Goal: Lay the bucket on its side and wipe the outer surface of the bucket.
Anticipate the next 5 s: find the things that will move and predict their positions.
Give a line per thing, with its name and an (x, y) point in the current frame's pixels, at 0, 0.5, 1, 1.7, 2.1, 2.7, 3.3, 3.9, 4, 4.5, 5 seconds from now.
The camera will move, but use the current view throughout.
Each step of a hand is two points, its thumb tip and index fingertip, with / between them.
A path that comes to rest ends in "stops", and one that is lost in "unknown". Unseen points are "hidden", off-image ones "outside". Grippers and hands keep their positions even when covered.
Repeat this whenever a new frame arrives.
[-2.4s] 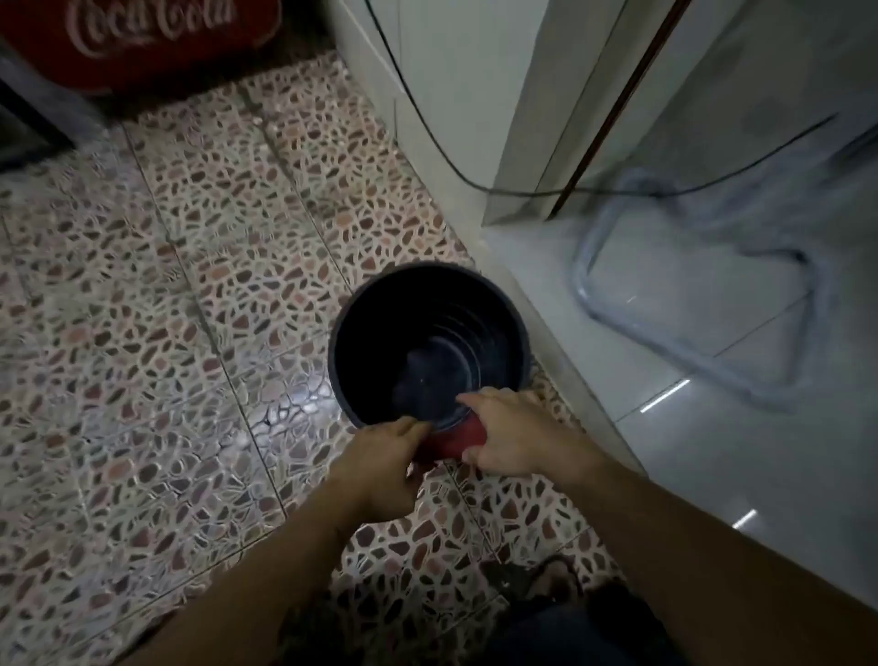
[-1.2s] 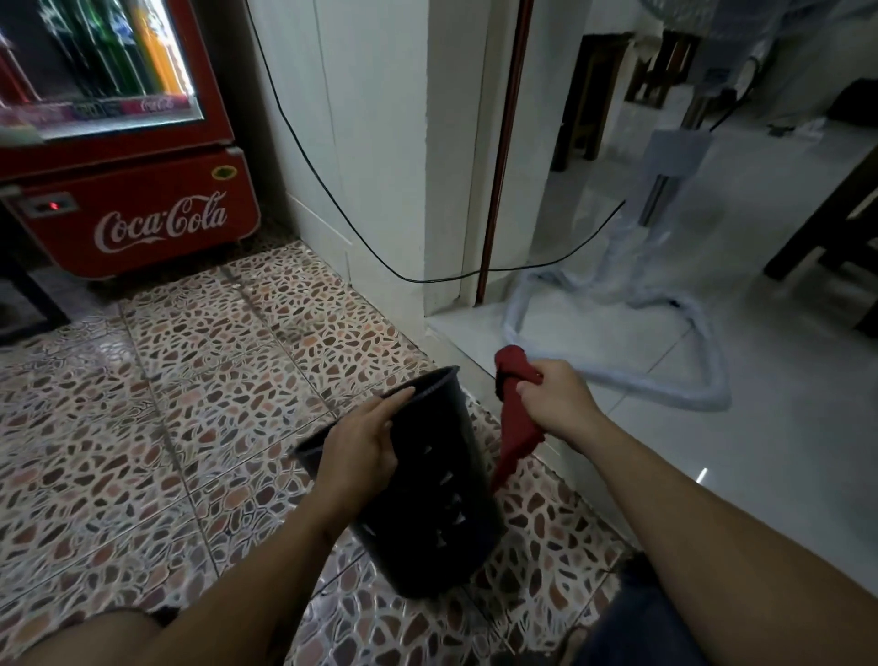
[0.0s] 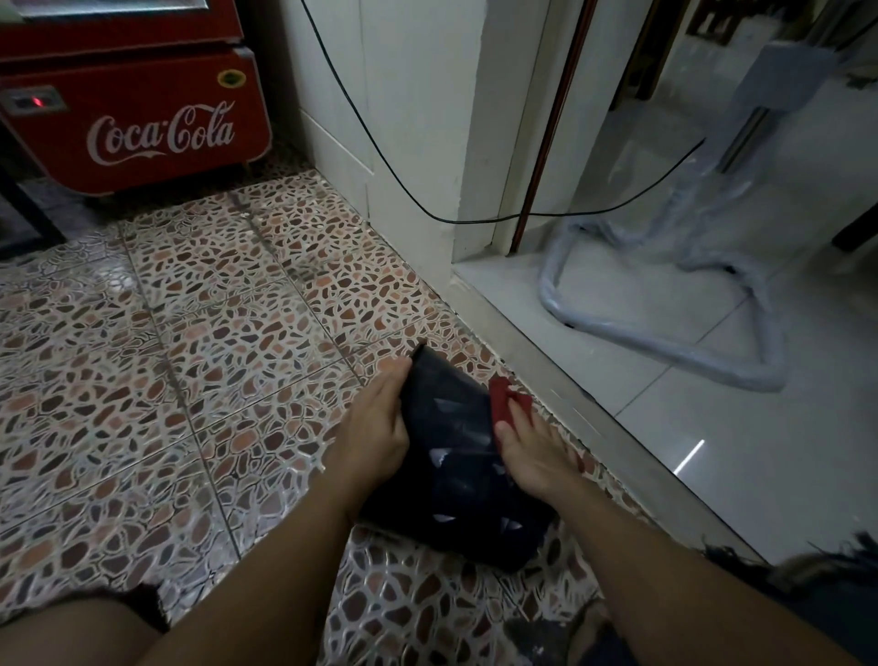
black plastic bucket: (456, 464) (450, 469) (456, 465) (450, 464) (445, 488) (461, 503) (447, 486) (445, 479) (447, 482) (446, 481) (453, 477)
red cloth: (510, 409) (450, 403) (498, 404) (505, 423) (454, 407) (525, 447) (491, 432) (462, 433) (473, 432) (495, 418) (491, 433)
left hand: (395, 402)/(406, 358) (387, 400)/(405, 359) (393, 389)/(410, 353) (401, 385)/(420, 351) (393, 405)/(409, 366) (383, 445)/(391, 398) (380, 416)/(390, 380) (381, 409)/(391, 379) (382, 408)/(392, 378) (386, 404)/(395, 373) (389, 403)/(396, 369)
right hand: (501, 418)/(509, 396) (434, 411)/(440, 375) (507, 390)/(505, 412) (505, 418)/(503, 405) (452, 437)/(436, 394) (516, 463)/(511, 414) (489, 465)/(472, 422) (467, 483)/(435, 440) (462, 477)/(440, 429) (477, 412)/(484, 390) (463, 459)/(472, 409)

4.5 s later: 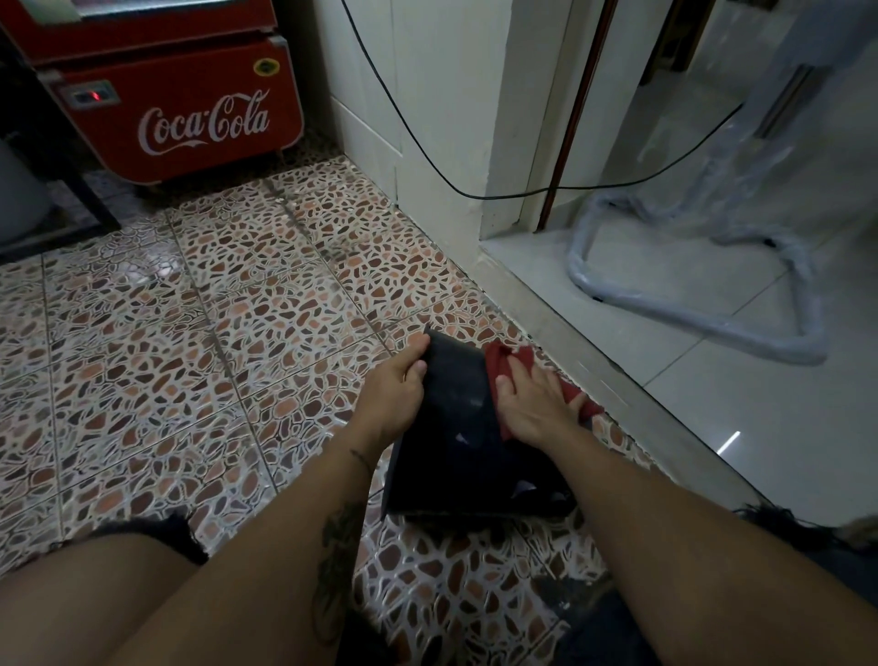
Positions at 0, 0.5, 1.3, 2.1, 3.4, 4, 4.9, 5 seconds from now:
black plastic bucket: (477, 437) (484, 433) (490, 438) (480, 424) (474, 418) (476, 442) (467, 436) (468, 438)
red cloth: (524, 382) (520, 394) (494, 392) (490, 379) (535, 378) (537, 396) stops
left hand: (421, 364)/(428, 337) (423, 363)/(430, 333) (416, 365)/(414, 338) (412, 353)/(399, 325) (414, 393)/(409, 346) (412, 381)/(408, 350) (401, 365)/(400, 342) (399, 363)/(397, 339)
right hand: (506, 376)/(513, 357) (493, 416)/(502, 372) (462, 430)/(464, 377) (457, 408)/(465, 363) (527, 385)/(535, 357) (519, 403)/(527, 371) (520, 408)/(540, 377) (497, 396)/(518, 367)

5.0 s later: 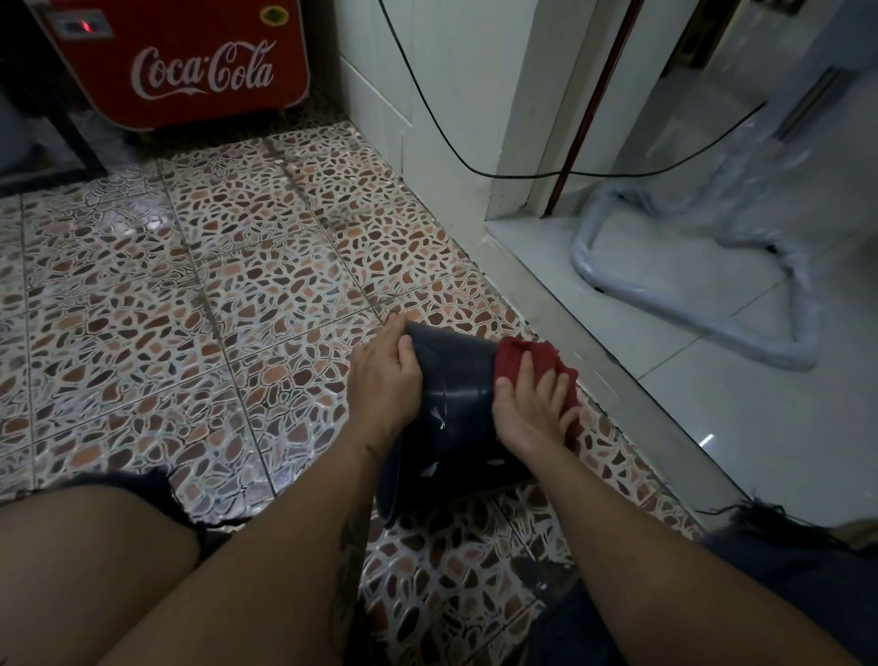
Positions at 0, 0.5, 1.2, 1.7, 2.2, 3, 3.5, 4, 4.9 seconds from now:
black plastic bucket: (464, 415) (465, 410) (456, 405) (455, 398) (463, 382) (461, 419) (453, 417) (467, 417) (463, 410)
red cloth: (532, 373) (534, 381) (477, 377) (453, 348) (487, 337) (457, 363) (459, 358) (535, 378) (507, 355)
left hand: (400, 333)/(399, 309) (412, 337)/(404, 305) (388, 348)/(393, 310) (387, 338)/(393, 305) (389, 362)/(393, 319) (391, 357)/(399, 328) (389, 347)/(398, 319) (401, 372)/(404, 329) (396, 339)/(390, 310)
right hand: (495, 376)/(518, 348) (503, 403)/(520, 362) (469, 424)/(458, 368) (437, 383)/(420, 340) (453, 362)/(448, 313) (459, 411)/(425, 367) (441, 387)/(420, 342) (534, 395)/(541, 361) (480, 360)/(493, 331)

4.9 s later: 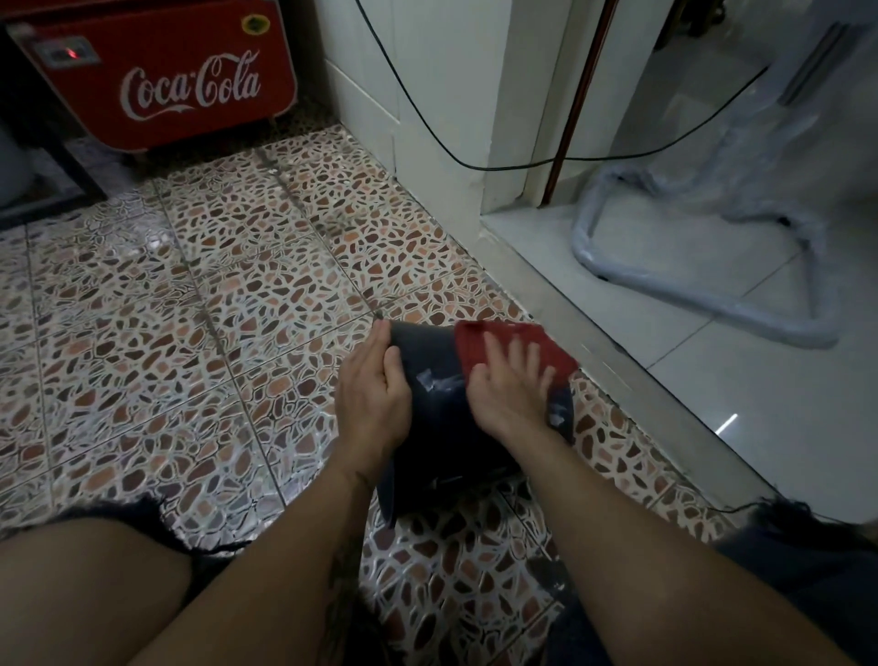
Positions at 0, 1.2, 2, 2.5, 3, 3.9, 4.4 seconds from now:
black plastic bucket: (464, 415) (457, 416) (464, 414) (469, 412) (467, 422) (477, 410) (486, 406)
red cloth: (508, 354) (530, 391) (463, 327) (449, 343) (446, 342) (530, 354) (523, 378)
left hand: (390, 348)/(383, 318) (386, 324)/(387, 304) (390, 329)/(391, 307) (387, 329)/(393, 313) (390, 340)/(399, 321) (417, 346)/(419, 311) (416, 328)/(413, 305)
right hand: (479, 361)/(492, 331) (516, 415)/(536, 369) (440, 326)/(447, 320) (433, 376)/(423, 339) (427, 359)/(418, 327) (528, 362)/(527, 343) (503, 396)/(505, 349)

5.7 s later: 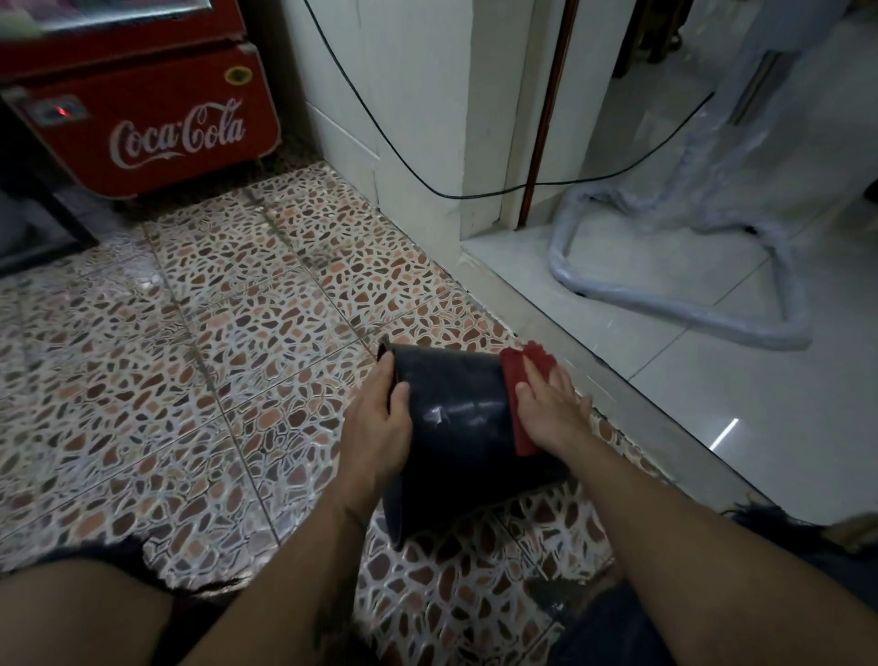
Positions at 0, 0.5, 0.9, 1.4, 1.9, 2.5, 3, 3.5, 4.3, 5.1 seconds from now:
black plastic bucket: (466, 433) (465, 436) (460, 428) (459, 418) (457, 416) (463, 424) (462, 431) (466, 437) (453, 414) (457, 427)
red cloth: (528, 384) (466, 395) (456, 368) (458, 358) (448, 375) (514, 372) (526, 399) (474, 386) (456, 363) (455, 389)
left hand: (399, 379)/(388, 347) (388, 379)/(384, 350) (387, 362)/(388, 339) (387, 347)/(391, 329) (387, 344)/(392, 327) (393, 352)/(397, 332) (395, 348)/(388, 330) (395, 381)/(374, 345) (371, 342)/(355, 326) (369, 352)/(368, 335)
right hand: (523, 379)/(527, 353) (457, 452)/(430, 405) (441, 389)/(425, 350) (436, 369)/(429, 340) (428, 375)/(418, 344) (515, 352)/(521, 352) (511, 395)/(521, 362) (442, 403)/(450, 362) (432, 372)/(432, 339) (451, 425)/(420, 387)

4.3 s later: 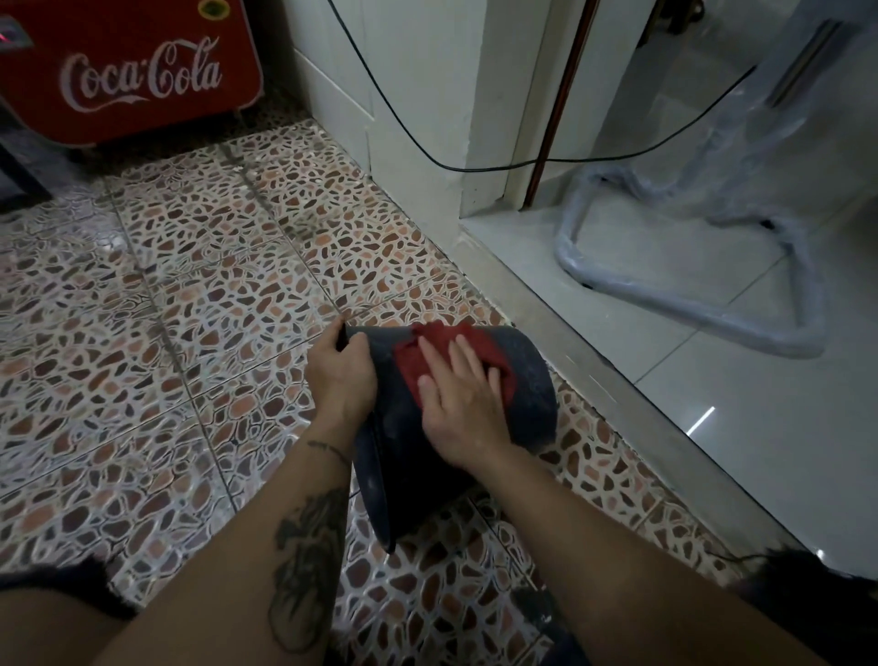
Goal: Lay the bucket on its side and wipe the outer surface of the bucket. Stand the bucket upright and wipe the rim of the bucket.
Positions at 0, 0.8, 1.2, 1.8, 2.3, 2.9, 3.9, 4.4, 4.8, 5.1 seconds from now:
black plastic bucket: (446, 419) (450, 437) (449, 437) (441, 420) (435, 409) (425, 396) (378, 374) (379, 391) stops
red cloth: (453, 364) (451, 397) (435, 381) (510, 381) (507, 384) (496, 354) (536, 412) (531, 475) (496, 471) (550, 499)
left hand: (356, 336)/(338, 315) (353, 348)/(353, 327) (352, 349)/(351, 327) (382, 403)/(356, 348) (361, 357)/(346, 314) (354, 332)/(326, 299) (460, 443)/(478, 395) (494, 427)/(501, 372) (454, 432)/(465, 439) (495, 470)/(495, 413)
right hand: (425, 374)/(426, 335) (445, 438)/(410, 391) (413, 412)/(384, 368) (481, 379)/(487, 335) (495, 384)/(505, 343) (477, 356)/(476, 323) (577, 425)/(556, 405) (537, 449)/(546, 417) (530, 434)/(522, 444) (513, 428)/(490, 442)

